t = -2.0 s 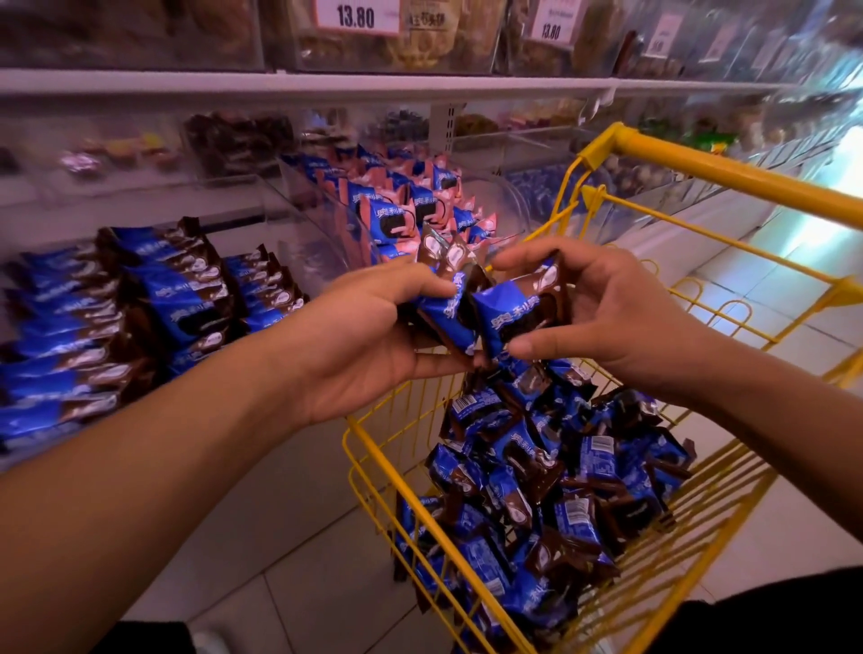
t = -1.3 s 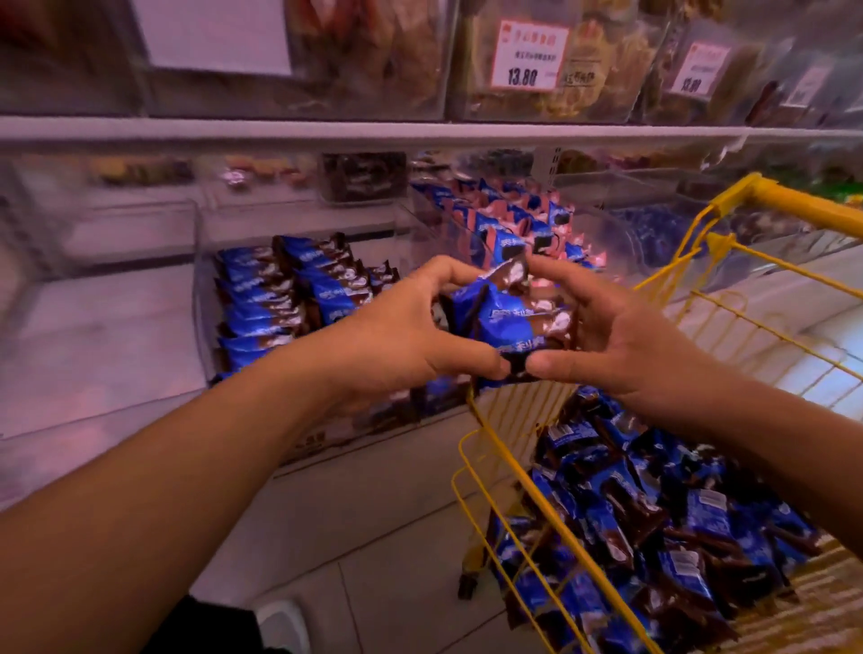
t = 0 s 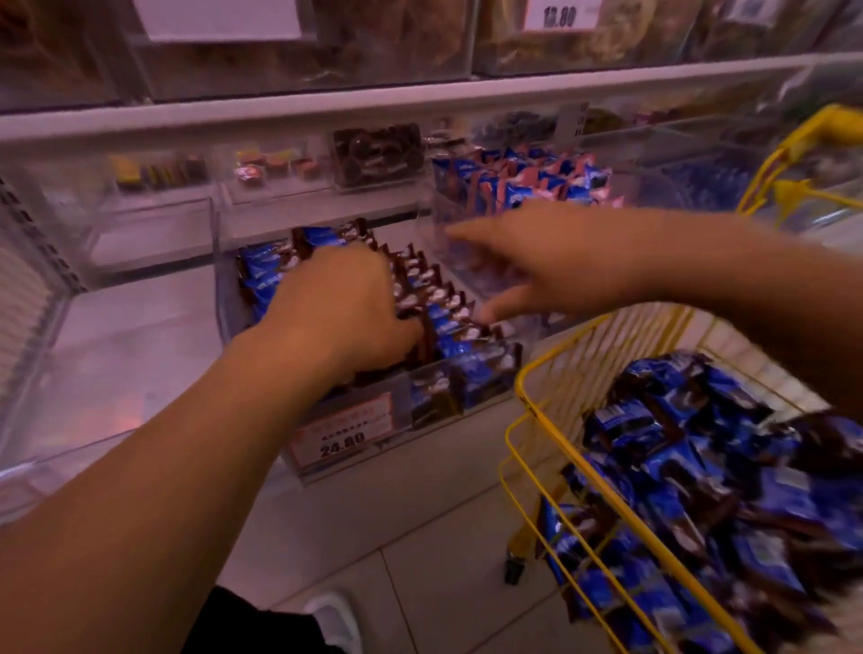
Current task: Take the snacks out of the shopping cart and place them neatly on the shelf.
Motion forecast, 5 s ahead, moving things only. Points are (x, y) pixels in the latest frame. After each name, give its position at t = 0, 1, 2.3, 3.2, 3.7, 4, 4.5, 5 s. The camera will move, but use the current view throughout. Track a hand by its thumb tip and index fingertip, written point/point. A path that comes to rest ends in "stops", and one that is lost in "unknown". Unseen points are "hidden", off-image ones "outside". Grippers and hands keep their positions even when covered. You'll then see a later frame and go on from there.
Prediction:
bunch of blue and brown Oreo packets: hidden hidden (606, 310) (633, 289) (643, 319) (621, 295) (609, 270) (541, 239)
blue and brown Oreo packet: hidden hidden (691, 296) (782, 317) (775, 304) (763, 287) (727, 290) (621, 265)
left hand: (423, 314)/(383, 296) (620, 496)/(606, 469) (624, 262)/(628, 301) (662, 326)/(619, 268) (709, 362)/(655, 315) (674, 310)/(612, 272) (641, 272)/(622, 261) (604, 212)/(583, 219)
right hand: (472, 320)/(443, 244) (760, 492)/(716, 443) (699, 308)/(682, 280) (723, 326)/(669, 302) (687, 342)/(690, 297) (794, 215)/(710, 255) (698, 356)/(711, 255) (622, 269)/(606, 209)

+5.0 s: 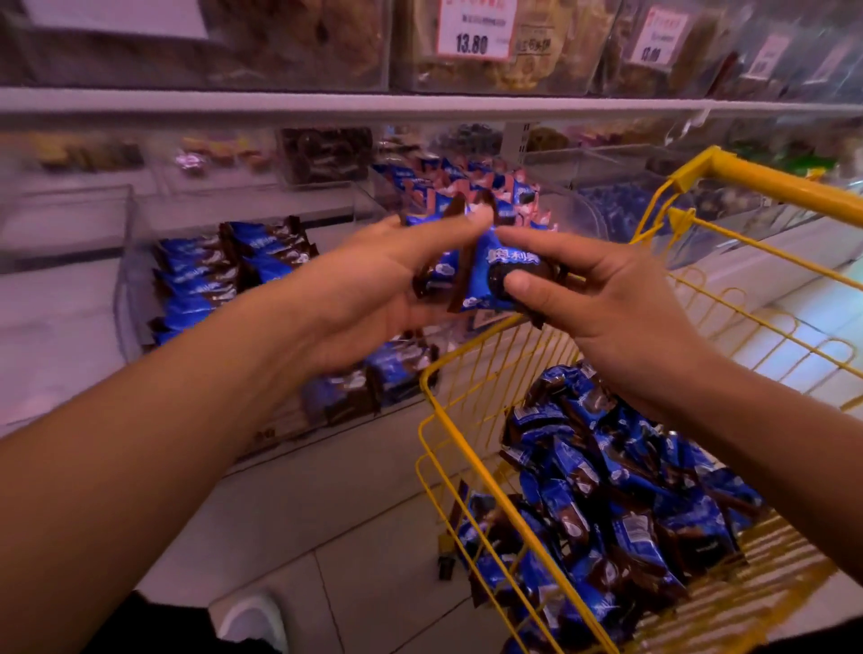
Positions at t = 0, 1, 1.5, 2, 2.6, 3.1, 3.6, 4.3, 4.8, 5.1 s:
bunch of blue and brown Oreo packets: (442, 249) (251, 242) (260, 241) (263, 244) (263, 245) (276, 255) (341, 230) (330, 232) stops
blue and brown Oreo packet: (502, 276) (322, 327) (316, 344) (315, 357) (309, 353) stops
left hand: (487, 228)/(485, 233) (274, 235)/(254, 236) (278, 240)/(258, 235) (281, 243)/(263, 239) (281, 237)/(272, 245) (298, 247)/(276, 246) (339, 266)/(308, 205) (317, 305)/(304, 262) (317, 302)/(302, 259) (313, 304)/(303, 274)
right hand: (509, 281)/(501, 226) (329, 324)/(306, 300) (324, 337)/(314, 321) (303, 368)/(277, 327) (235, 363)/(241, 277) (339, 357)/(336, 309) (359, 249)/(340, 222) (335, 222)/(322, 206) (269, 228)/(263, 299) (343, 218)/(346, 273)

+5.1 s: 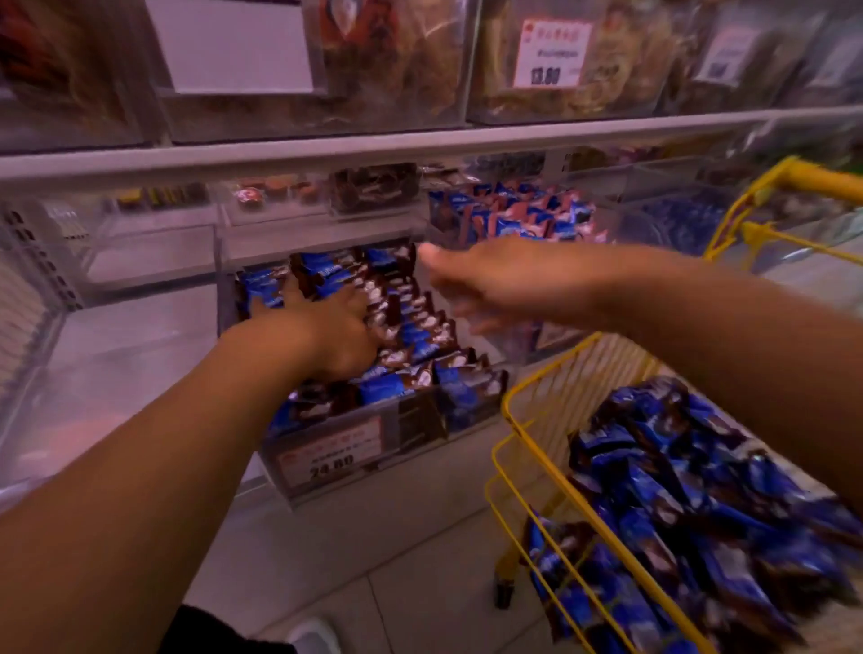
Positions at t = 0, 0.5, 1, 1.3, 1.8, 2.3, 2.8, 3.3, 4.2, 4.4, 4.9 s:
bunch of blue and brown Oreo packets: hidden hidden hidden hidden (620, 326) (625, 313) (613, 351) (579, 290) (620, 316) (624, 312) (562, 295)
blue and brown Oreo packet: hidden hidden (718, 517) (704, 495) (783, 389) (694, 359) (695, 359) (667, 323) (660, 351) (650, 346) (576, 336)
left hand: (379, 327)/(365, 297) (650, 527)/(608, 482) (562, 569)/(545, 528) (575, 535)/(545, 505) (621, 319)/(634, 321) (662, 327)/(635, 296) (642, 348)/(595, 300) (601, 276)/(547, 265) (615, 359)/(611, 271) (604, 341)/(605, 266) (565, 310)/(518, 237)
right hand: (421, 245)/(419, 297) (696, 558)/(629, 449) (724, 534)/(654, 493) (707, 498)/(656, 469) (773, 397)/(710, 372) (674, 342)/(628, 318) (671, 387)/(647, 339) (677, 338)/(629, 294) (657, 383)/(655, 273) (650, 370)/(649, 248) (554, 371)/(547, 255)

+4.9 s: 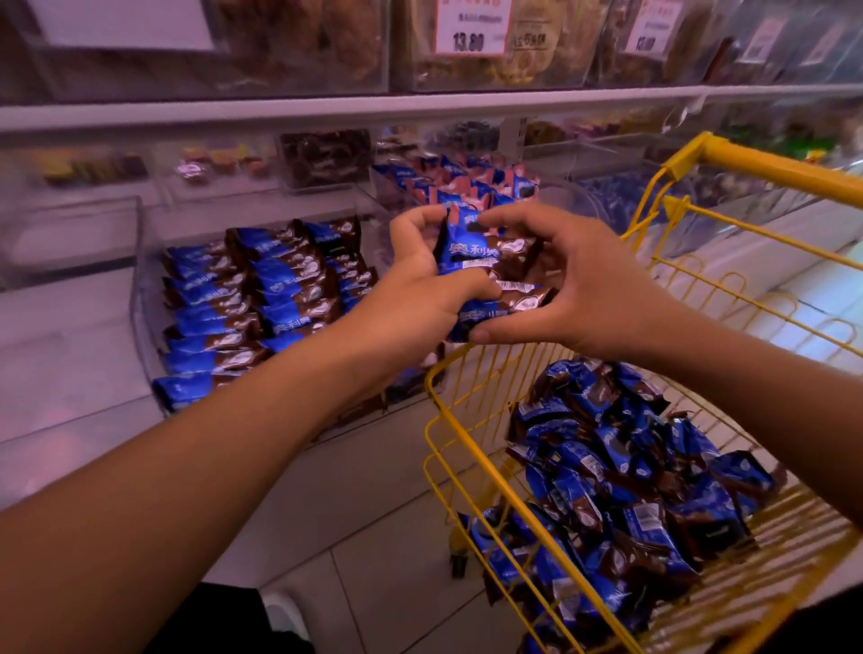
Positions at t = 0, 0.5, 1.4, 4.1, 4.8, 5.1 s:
bunch of blue and brown Oreo packets: (488, 267) (343, 235) (333, 250) hidden hidden hidden
blue and brown Oreo packet: (502, 307) (366, 257) hidden hidden hidden hidden
bunch of blue and brown Oreo packets: hidden hidden hidden hidden (581, 349) (547, 362)
blue and brown Oreo packet: hidden hidden hidden hidden (697, 382) (635, 358)
left hand: (492, 282)/(449, 211) (327, 209)/(289, 188) (315, 285)/(294, 249) (517, 557)/(498, 537) (591, 319)/(608, 351) (584, 317)/(585, 342)
right hand: (475, 339)/(475, 228) (354, 284)/(335, 228) (344, 272)/(285, 217) (663, 555)/(658, 523) (688, 395)/(679, 396) (621, 361)/(677, 353)

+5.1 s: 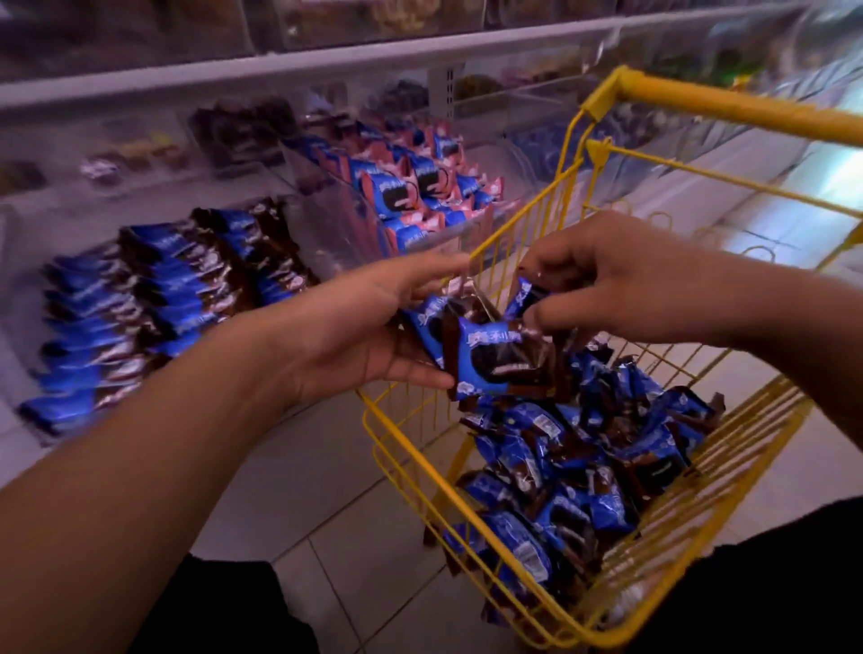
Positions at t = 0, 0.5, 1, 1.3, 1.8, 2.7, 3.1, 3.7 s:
bunch of blue and brown Oreo packets: (448, 324) (445, 307) (447, 298) (444, 277) (479, 326) (471, 313) (475, 311) (287, 194)
blue and brown Oreo packet: (537, 307) (488, 271) (527, 243) (502, 229) (491, 254) (501, 326) (505, 339) (293, 214)
left hand: (471, 273)/(489, 297) (489, 319)/(452, 272) (450, 244)/(440, 277) (440, 237)/(456, 266) (489, 335)/(519, 293) (502, 290)/(508, 275) (483, 384)/(460, 280) (169, 142)/(194, 183)
right hand: (524, 312)/(574, 296) (479, 292)/(483, 274) (546, 203)/(525, 217) (509, 272)/(510, 239) (508, 287)/(510, 231) (534, 337)/(492, 246) (510, 379)/(458, 261) (298, 263)/(266, 160)

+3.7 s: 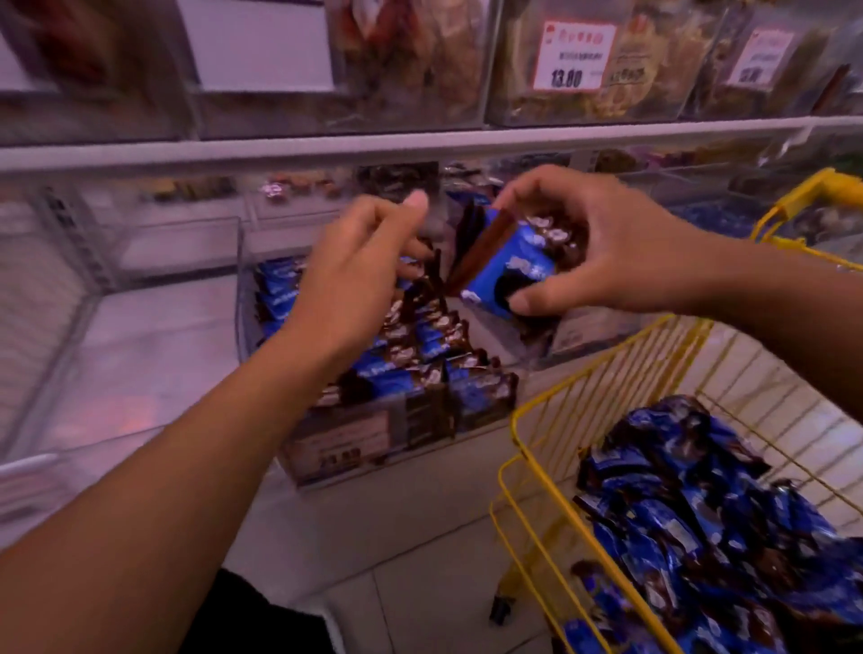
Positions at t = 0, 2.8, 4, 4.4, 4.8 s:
bunch of blue and brown Oreo packets: hidden hidden (625, 362) (607, 332) (577, 301)
blue and brown Oreo packet: hidden hidden (705, 393) (686, 354) (682, 322)
left hand: (439, 202)/(429, 233) (614, 651)/(590, 634) (680, 405)/(649, 364) (654, 363)/(572, 293) (616, 312)/(590, 289)
right hand: (507, 320)/(493, 222) (767, 613)/(755, 586) (666, 375)/(651, 372) (676, 313)/(653, 323) (655, 342)/(669, 277)

